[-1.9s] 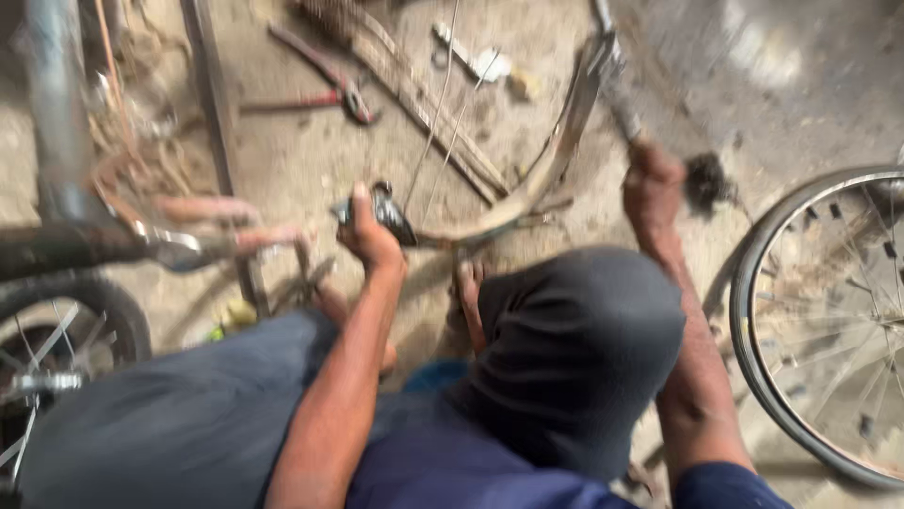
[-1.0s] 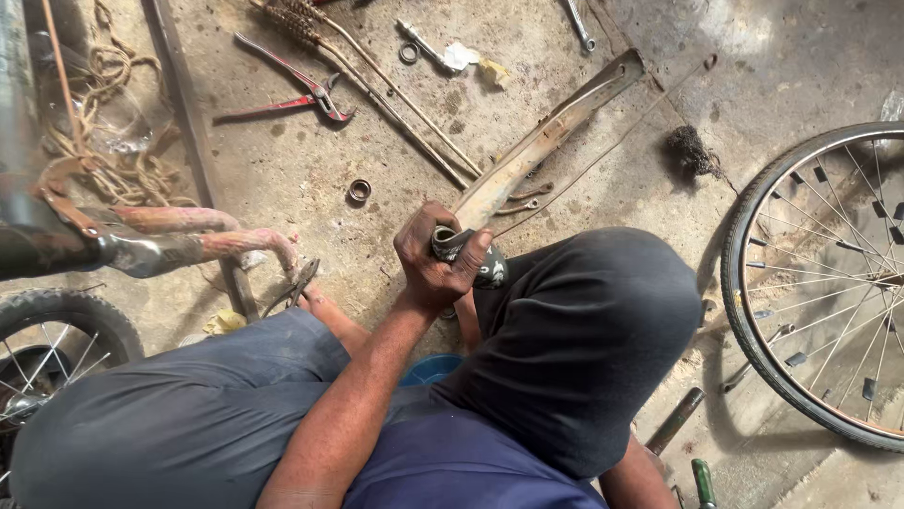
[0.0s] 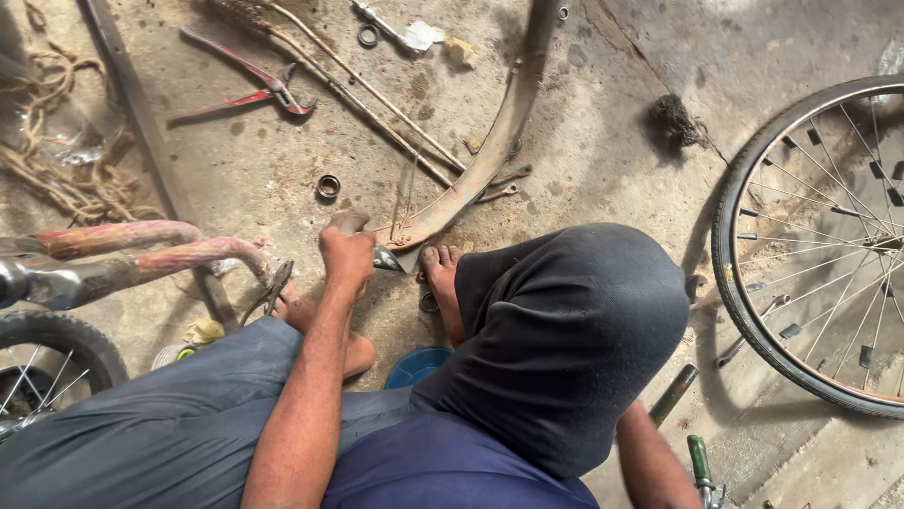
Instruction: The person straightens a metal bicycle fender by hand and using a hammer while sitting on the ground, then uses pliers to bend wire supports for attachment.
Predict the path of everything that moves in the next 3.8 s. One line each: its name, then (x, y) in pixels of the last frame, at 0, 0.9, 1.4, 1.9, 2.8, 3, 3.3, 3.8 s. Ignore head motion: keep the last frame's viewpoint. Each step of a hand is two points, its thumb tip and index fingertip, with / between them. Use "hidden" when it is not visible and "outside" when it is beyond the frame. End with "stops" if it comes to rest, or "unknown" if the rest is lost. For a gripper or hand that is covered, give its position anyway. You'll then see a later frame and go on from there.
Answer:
curved metal bicycle fender with wire stays: (497, 148) (477, 97) (472, 107) (443, 86) (427, 95) stops
hammer with wooden handle: hidden hidden hidden (577, 195) (521, 108) (527, 113) (559, 109) (550, 96)
left hand: (370, 237)/(368, 217) (412, 200)/(382, 169) (419, 191)/(413, 201) (399, 173)/(400, 190) (388, 175)/(378, 191) (385, 178)/(378, 198) (381, 171)/(373, 191) (380, 180)/(373, 198)
right hand: (576, 316)/(579, 305) (576, 317)/(581, 309) (560, 327)/(566, 320) (573, 227)/(584, 190) (526, 116)/(529, 110) (531, 119)/(538, 101) (552, 109)/(556, 95) (544, 109)/(554, 95)

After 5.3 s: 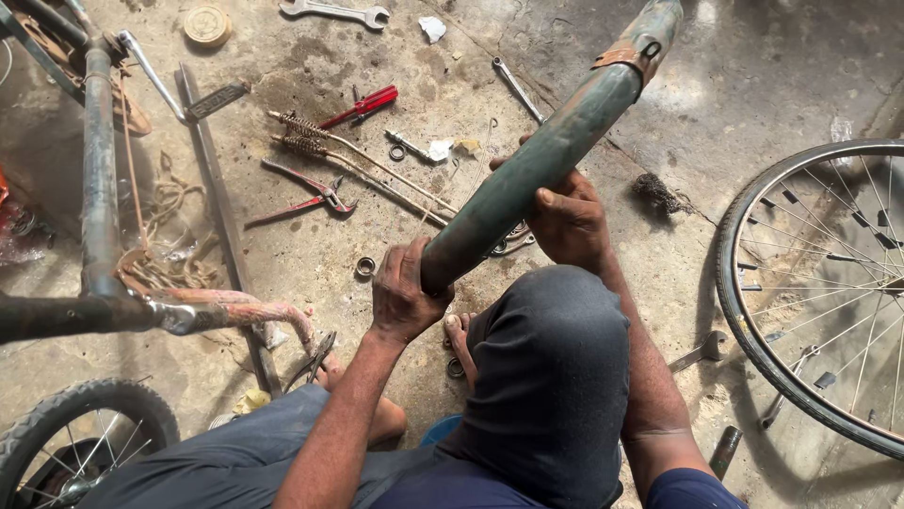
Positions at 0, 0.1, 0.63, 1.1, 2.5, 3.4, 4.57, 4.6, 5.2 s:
curved metal bicycle fender with wire stays: (551, 153) (552, 151) (417, 161) (450, 169) (461, 176) (503, 155) (515, 144) (514, 144) (458, 187)
hammer with wooden handle: hidden hidden (573, 223) (573, 223) (581, 215) (596, 197) (493, 188) (500, 185) (714, 243)
left hand: (447, 275)/(424, 236) (447, 276)/(422, 235) (416, 249)/(404, 230) (442, 241)/(458, 237) (469, 269)/(446, 254) (446, 270)/(426, 250) (457, 281)/(438, 260) (455, 280)/(440, 260) (447, 286)/(448, 287)
right hand: (542, 194)/(525, 144) (539, 195)/(523, 147) (626, 213)/(636, 202) (541, 262)/(553, 251) (603, 244)/(609, 226) (596, 225)/(602, 226) (508, 217)/(511, 192) (513, 215)/(516, 190) (641, 240)/(661, 234)

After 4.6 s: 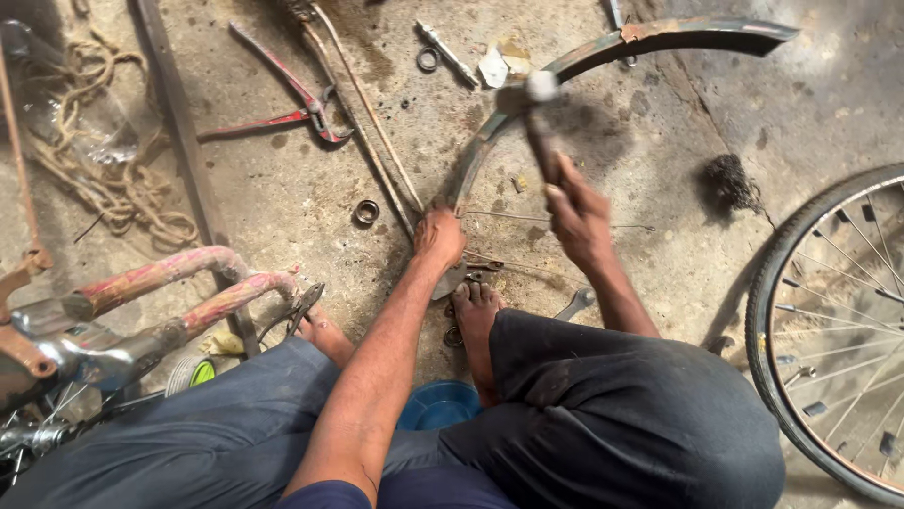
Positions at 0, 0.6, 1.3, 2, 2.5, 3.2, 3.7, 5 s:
curved metal bicycle fender with wire stays: (565, 66) (479, 112) (461, 102) (565, 86) (569, 96) (569, 102) (554, 100) (481, 110)
hammer with wooden handle: (541, 136) (809, 317) (572, 132) (494, 171) (515, 161) (532, 158) (554, 141) (673, 177)
left hand: (453, 230)/(438, 201) (445, 239)/(444, 237) (416, 219)/(415, 206) (398, 196)/(409, 175) (417, 178)/(414, 180) (415, 185)/(414, 186) (409, 172)/(406, 177) (417, 252)/(416, 242)
right hand: (555, 194)/(565, 155) (722, 289)/(745, 283) (574, 160)/(580, 137) (511, 190)/(506, 165) (520, 185)/(521, 160) (537, 176)/(542, 159) (562, 163)/(567, 147) (665, 199)/(659, 198)

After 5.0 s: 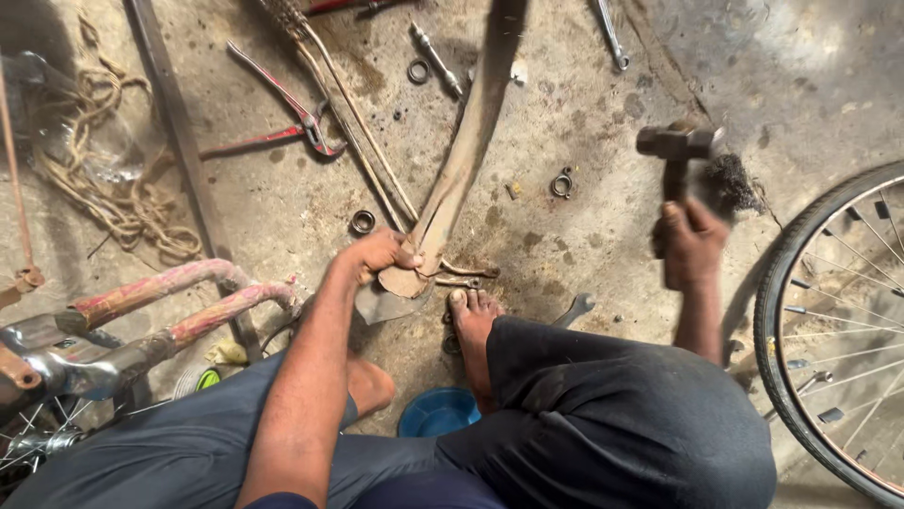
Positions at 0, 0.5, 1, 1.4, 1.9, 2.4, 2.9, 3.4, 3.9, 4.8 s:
curved metal bicycle fender with wire stays: (477, 120) (467, 124) (469, 119) (464, 138) (469, 125) (453, 93) (453, 90) (445, 111) (437, 128) (444, 121)
hammer with wooden handle: (675, 181) (515, 180) (526, 219) (576, 155) (575, 166) (566, 102) (601, 134) (592, 204) (499, 130) (472, 138)
left hand: (417, 263)/(417, 253) (426, 273)/(428, 264) (424, 269)/(428, 257) (420, 277)/(427, 272) (395, 271)/(396, 265) (338, 225)/(331, 224) (351, 233)/(346, 228) (371, 276)/(361, 268) (370, 284)/(361, 280) (389, 284)/(380, 279)
right hand: (666, 205)/(660, 204) (521, 210)/(522, 213) (527, 223)/(523, 231) (556, 177)/(553, 178) (566, 193)/(567, 185) (561, 137)/(571, 113) (596, 164)/(598, 162) (580, 230)/(584, 233) (500, 164)/(498, 151) (478, 167)/(483, 149)

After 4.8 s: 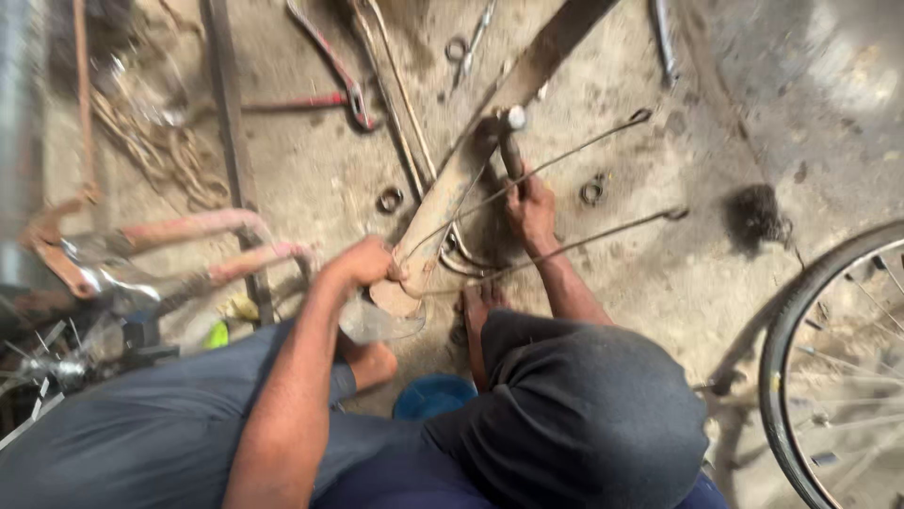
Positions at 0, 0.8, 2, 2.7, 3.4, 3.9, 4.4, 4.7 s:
curved metal bicycle fender with wire stays: (487, 127) (478, 120) (353, 341) (276, 380) (239, 408) (166, 407) (124, 475) (93, 414)
hammer with wooden handle: (511, 148) (672, 357) stops
left hand: (405, 277)/(396, 271) (431, 243)/(433, 218) (387, 277)/(403, 242) (328, 307)/(319, 272) (318, 346)/(293, 315) (290, 361)/(252, 300) (283, 418)/(203, 395) (267, 381)/(228, 302)
right hand: (513, 178)/(521, 161) outside outside/(629, 438) outside/(616, 445) outside/(647, 433) outside/(564, 464) outside/(531, 487) outside/(495, 497)

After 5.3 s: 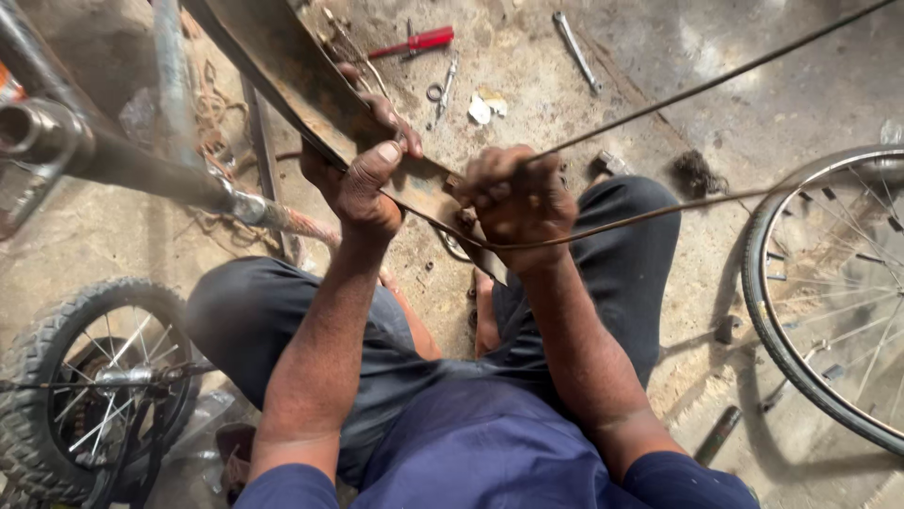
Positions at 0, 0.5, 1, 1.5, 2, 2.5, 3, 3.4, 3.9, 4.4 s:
curved metal bicycle fender with wire stays: (314, 99) (309, 112) (323, 114) (352, 119) (336, 124) (369, 143) (382, 159) (366, 162) (396, 171) (446, 148)
left hand: (389, 146)/(345, 75) (415, 167)/(356, 97) (359, 137)/(335, 67) (392, 157)/(370, 94) (385, 159)/(354, 93) (386, 158)/(389, 103) (374, 147)/(397, 130) (371, 152)/(383, 152) (363, 142)/(404, 155) (408, 123)/(464, 126)
right hand: (563, 153)/(510, 174) (575, 130)/(557, 101) (638, 157)/(601, 89) (494, 169)/(596, 92) (577, 161)/(611, 111) (490, 213)/(563, 119) (519, 192)/(538, 146) (462, 264)/(483, 220) (462, 224)/(453, 219) (483, 201)/(474, 205)

